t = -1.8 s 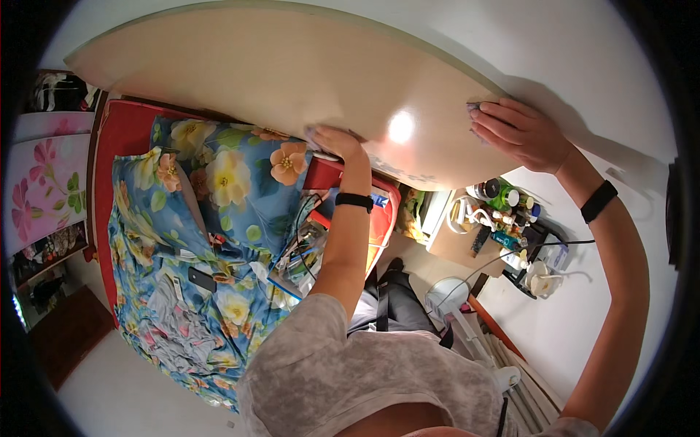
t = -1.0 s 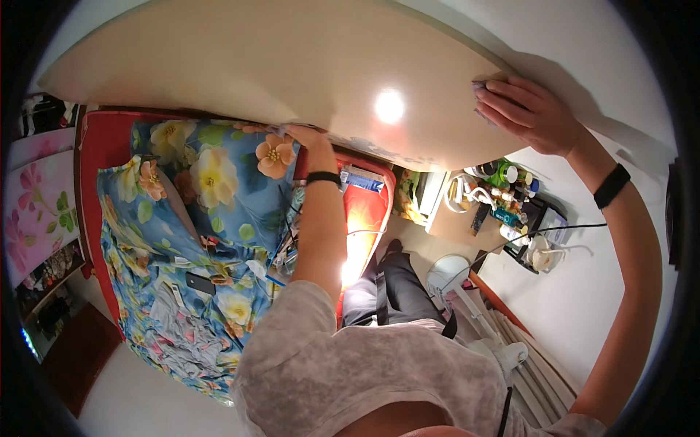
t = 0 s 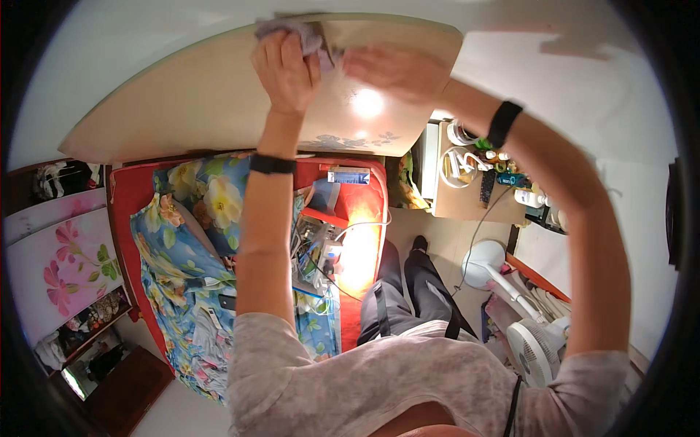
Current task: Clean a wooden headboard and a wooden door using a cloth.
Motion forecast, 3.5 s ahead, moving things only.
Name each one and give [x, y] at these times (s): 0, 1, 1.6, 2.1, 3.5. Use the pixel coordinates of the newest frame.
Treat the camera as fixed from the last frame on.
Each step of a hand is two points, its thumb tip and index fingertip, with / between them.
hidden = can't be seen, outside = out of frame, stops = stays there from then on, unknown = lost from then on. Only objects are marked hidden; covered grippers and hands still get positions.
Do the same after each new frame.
light purple cloth: [295, 36] [322, 26] [316, 27] [314, 22] [302, 31]
crumpled purple cloth: [346, 61] [385, 150] [375, 43] [366, 16] [398, 136]
left hand: [311, 43]/[298, 29] [332, 26]/[317, 11] [330, 31]/[313, 14] [332, 29]/[316, 14] [314, 27]/[295, 16]
right hand: [376, 82]/[348, 71] [407, 153]/[389, 149] [390, 61]/[375, 41] [365, 39]/[358, 21] [398, 142]/[402, 128]

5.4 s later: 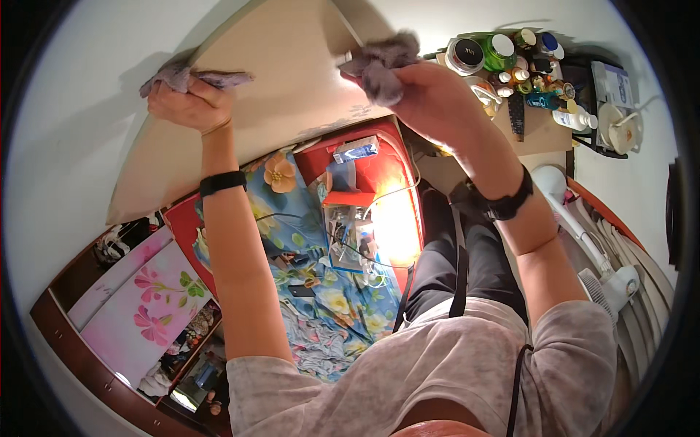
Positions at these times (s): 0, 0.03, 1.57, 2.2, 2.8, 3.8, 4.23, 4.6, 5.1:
light purple cloth: [186, 76] [186, 77] [233, 84] [217, 71] [264, 151] [259, 158] [302, 131] [321, 99] [368, 118]
crumpled purple cloth: [381, 66] [381, 58] hidden [289, 86] [295, 43] [285, 49] [276, 57] [280, 53] [282, 54]
left hand: [193, 71]/[177, 69] [193, 71]/[178, 69] [201, 64]/[173, 58] [206, 71]/[184, 62] [264, 124]/[251, 142] [266, 130]/[257, 138] [305, 119]/[301, 124] [345, 96]/[321, 90] [342, 115]/[348, 101]
right hand: [384, 79]/[365, 58] [379, 81]/[359, 54] [296, 134]/[280, 141] [314, 74]/[272, 77] [312, 20]/[269, 32] [301, 30]/[264, 39] [293, 46]/[261, 45] [297, 39]/[262, 42] [291, 44]/[274, 43]

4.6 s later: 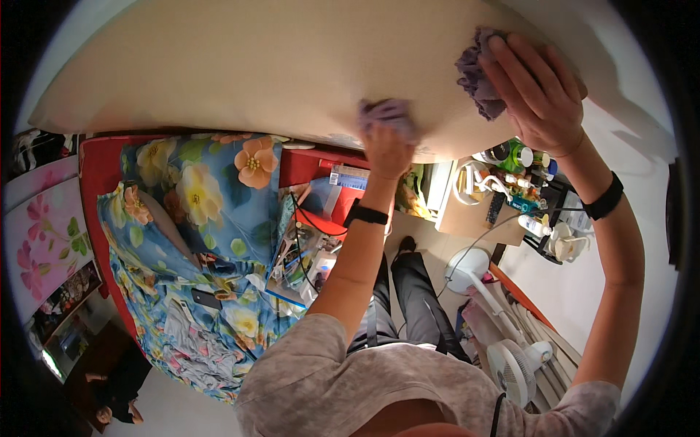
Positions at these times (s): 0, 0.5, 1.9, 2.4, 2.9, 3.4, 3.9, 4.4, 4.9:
light purple cloth: [387, 117] [376, 152] outside [511, 358] [467, 132] [443, 265] [498, 422] outside outside
crumpled purple cloth: [481, 74] [482, 78] [416, 278] [492, 293] [459, 337] [450, 348] [439, 353] [397, 400] [394, 420]
left hand: [412, 131]/[396, 110] [355, 136]/[364, 124] outside/[351, 436] [540, 351]/[557, 318] [474, 127]/[484, 108] [442, 253]/[443, 249] [499, 425]/[507, 415] outside outside/[459, 436]
right hand: [509, 85]/[484, 52] [500, 81]/[492, 66] [425, 271]/[414, 273] [497, 299]/[493, 288] [466, 341]/[465, 332] [457, 345]/[457, 335] [444, 355]/[442, 349] [405, 403]/[400, 398] [396, 423]/[394, 421]

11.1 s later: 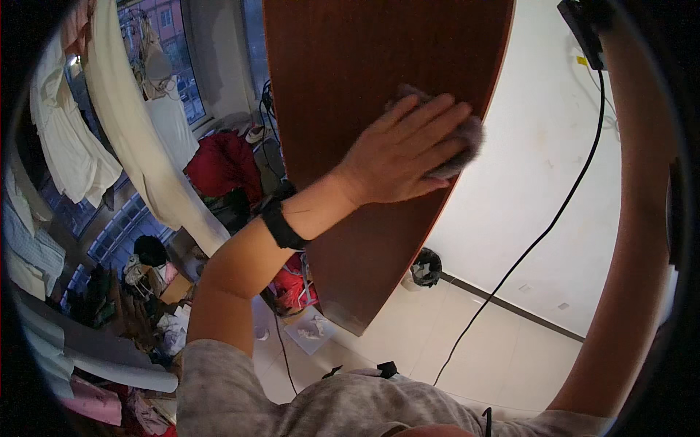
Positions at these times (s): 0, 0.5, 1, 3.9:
light purple cloth: [451, 137] [317, 84] [341, 121] [296, 33]
left hand: [441, 174]/[453, 129] [345, 113]/[306, 68] [338, 144]/[342, 112] [317, 43]/[284, 18]

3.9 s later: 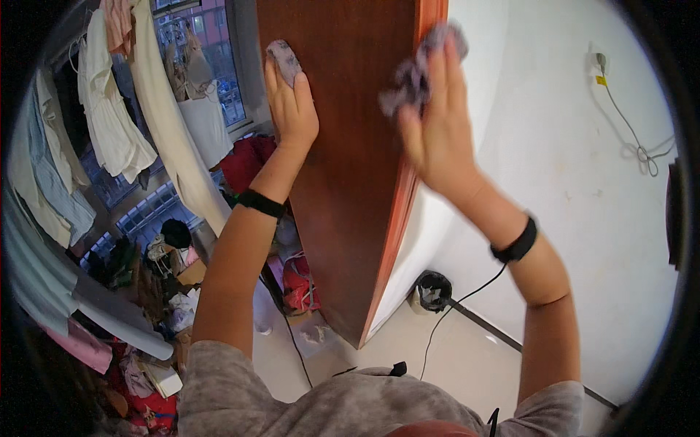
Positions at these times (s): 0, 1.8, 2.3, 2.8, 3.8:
light purple cloth: [283, 62] [388, 254] [308, 228] [262, 212] hidden
left hand: [297, 71]/[276, 49] [397, 266]/[404, 250] [288, 137]/[287, 127] [264, 203]/[270, 204] unknown

